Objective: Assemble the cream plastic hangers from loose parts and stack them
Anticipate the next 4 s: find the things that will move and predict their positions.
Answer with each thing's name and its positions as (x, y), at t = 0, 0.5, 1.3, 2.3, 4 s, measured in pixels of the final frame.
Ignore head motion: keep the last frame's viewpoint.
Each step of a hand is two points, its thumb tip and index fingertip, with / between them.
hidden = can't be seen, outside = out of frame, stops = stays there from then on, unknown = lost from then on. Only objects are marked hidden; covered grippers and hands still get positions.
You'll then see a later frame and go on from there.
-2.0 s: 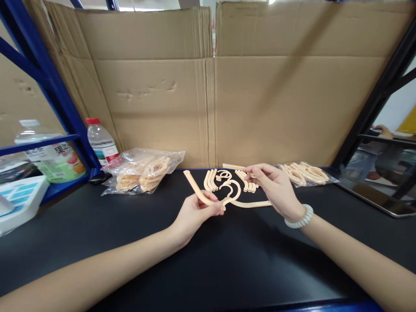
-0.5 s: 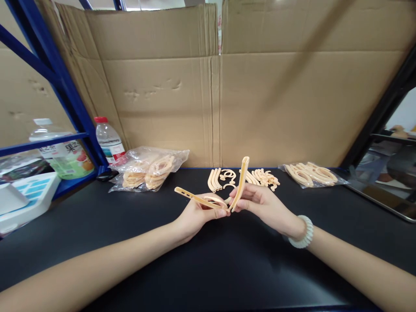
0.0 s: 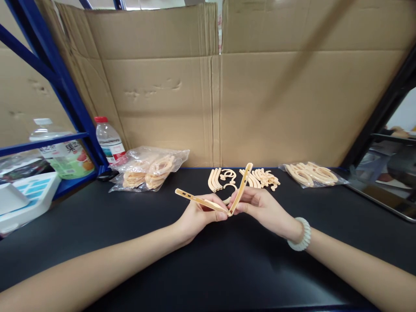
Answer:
cream hanger arm with hook: (202, 201) (201, 199) (200, 192) (214, 207) (211, 207)
cream hanger arm: (242, 189) (239, 195) (249, 194) (251, 208) (254, 206)
left hand: (231, 217)/(227, 212) (228, 212)/(223, 208) (221, 196)/(216, 194) (200, 208)/(196, 204) unknown
right hand: (232, 207)/(228, 204) (231, 211)/(229, 210) (252, 199)/(253, 195) (265, 209)/(269, 207) (271, 209)/(268, 205)

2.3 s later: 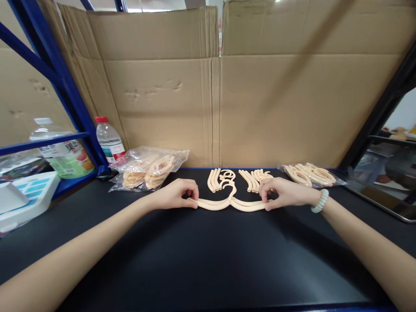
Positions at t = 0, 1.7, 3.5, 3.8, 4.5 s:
right hand: (264, 209)/(267, 207) (270, 209)/(266, 205) (270, 211)/(267, 207) (271, 212)/(267, 207) (252, 188)/(252, 188)

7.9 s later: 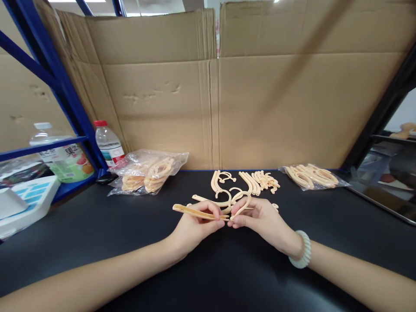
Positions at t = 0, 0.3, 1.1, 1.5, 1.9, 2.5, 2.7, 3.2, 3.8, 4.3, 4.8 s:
cream hanger arm: (198, 213) (199, 218) (198, 223) (200, 218) (200, 208) (202, 206) (198, 202) (199, 202) (196, 203) (196, 204) (198, 206)
cream hanger hook: (244, 205) (243, 204) (236, 198) (236, 199) (237, 197) (232, 195) (228, 190) (228, 189) (221, 193) (220, 195) (216, 198)
cream hanger arm: (247, 182) (247, 182) (247, 182) (247, 182) (247, 182) (247, 182) (247, 182) (247, 183) (238, 198) (234, 181) (241, 191)
left hand: (228, 222)/(218, 222) (228, 224)/(219, 227) (230, 228)/(218, 230) (231, 228)/(218, 230) (228, 223)/(216, 218) (228, 222)/(226, 216) (226, 216)/(224, 211) (225, 214)/(223, 209) (226, 218)/(222, 213) (226, 220)/(221, 215) (228, 224)/(223, 217)
right hand: (232, 220)/(234, 215) (230, 222)/(232, 220) (227, 223)/(230, 225) (226, 222)/(232, 223) (226, 216)/(231, 220) (240, 193)/(235, 195) (250, 188)/(247, 187) (250, 185)/(246, 188) (246, 190)/(240, 192) (241, 201)/(240, 182) (232, 209)/(229, 205)

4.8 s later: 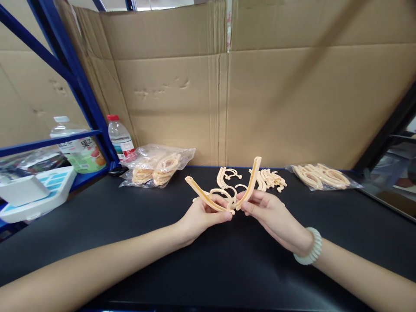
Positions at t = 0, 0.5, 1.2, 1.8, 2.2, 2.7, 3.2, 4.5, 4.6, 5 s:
cream hanger arm: (206, 198) (207, 201) (207, 196) (210, 193) (207, 192) (220, 213) (222, 212) (225, 216) stops
cream hanger hook: (224, 192) (222, 201) (225, 194) (231, 188) (235, 180) (242, 190) (243, 189) (234, 192) stops
cream hanger arm: (252, 185) (244, 192) (240, 193) (245, 188) (262, 198) (264, 211) (256, 214) stops
left hand: (235, 218)/(229, 211) (236, 224)/(232, 218) (235, 219)/(227, 213) (235, 214)/(231, 210) (220, 197)/(217, 197) (206, 207)/(206, 206) (220, 214)/(226, 200) (218, 216)/(234, 209) stops
right hand: (239, 204)/(236, 200) (236, 210)/(229, 206) (235, 214)/(227, 210) (235, 209)/(234, 206) (266, 203)/(265, 200) (275, 210)/(273, 210) (255, 224)/(253, 209) (250, 218)/(240, 203) (250, 217)/(239, 200) (244, 218)/(236, 199)

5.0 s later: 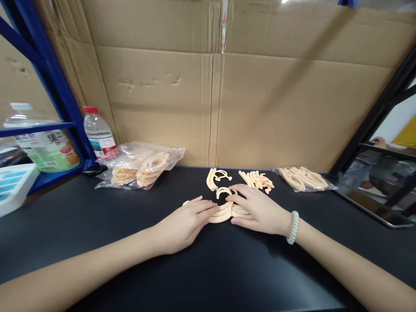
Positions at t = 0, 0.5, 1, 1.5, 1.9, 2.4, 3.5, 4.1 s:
cream hanger arm with hook: (216, 214) (215, 213) (217, 211) (216, 205) stops
cream hanger arm: (215, 220) (215, 219) (217, 216) (215, 211) (211, 210) stops
left hand: (207, 220)/(224, 212) (208, 219)/(224, 212) (208, 217)/(224, 209) (205, 209)/(221, 202) (205, 209)/(221, 202) (205, 210)/(220, 202) (202, 209)/(211, 188) (200, 208)/(210, 186)
right hand: (234, 221)/(226, 202) (239, 221)/(233, 195) (253, 222)/(248, 210) (251, 215)/(246, 207) (260, 213)/(253, 203) (261, 213)/(259, 206) (264, 210)/(258, 203) (258, 200)/(255, 196)

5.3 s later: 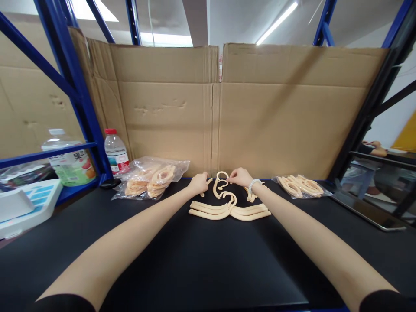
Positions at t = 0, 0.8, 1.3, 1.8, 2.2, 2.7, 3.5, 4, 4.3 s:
cream hanger arm: (206, 185) (216, 210) (211, 207) (213, 212) (214, 213) (215, 217) (213, 212) (209, 212) (206, 210)
cream hanger hook: (223, 174) (243, 180) (242, 191) (237, 192) (238, 192) (239, 192) (238, 197) (234, 195) (233, 195)
left hand: (212, 182)/(210, 177) (217, 209)/(214, 209) (213, 209)/(211, 208) (215, 214)/(213, 214) (215, 215)/(212, 215) (219, 218)/(214, 220) (219, 210)/(209, 212) (232, 224)/(223, 221) (229, 220)/(227, 219)
right hand: (226, 177)/(227, 175) (242, 193)/(241, 196) (236, 209)/(235, 210) (235, 208)/(235, 212) (235, 207)/(237, 212) (233, 207)/(239, 212) (232, 210)/(241, 216) (227, 217)/(230, 218) (233, 206)/(231, 208)

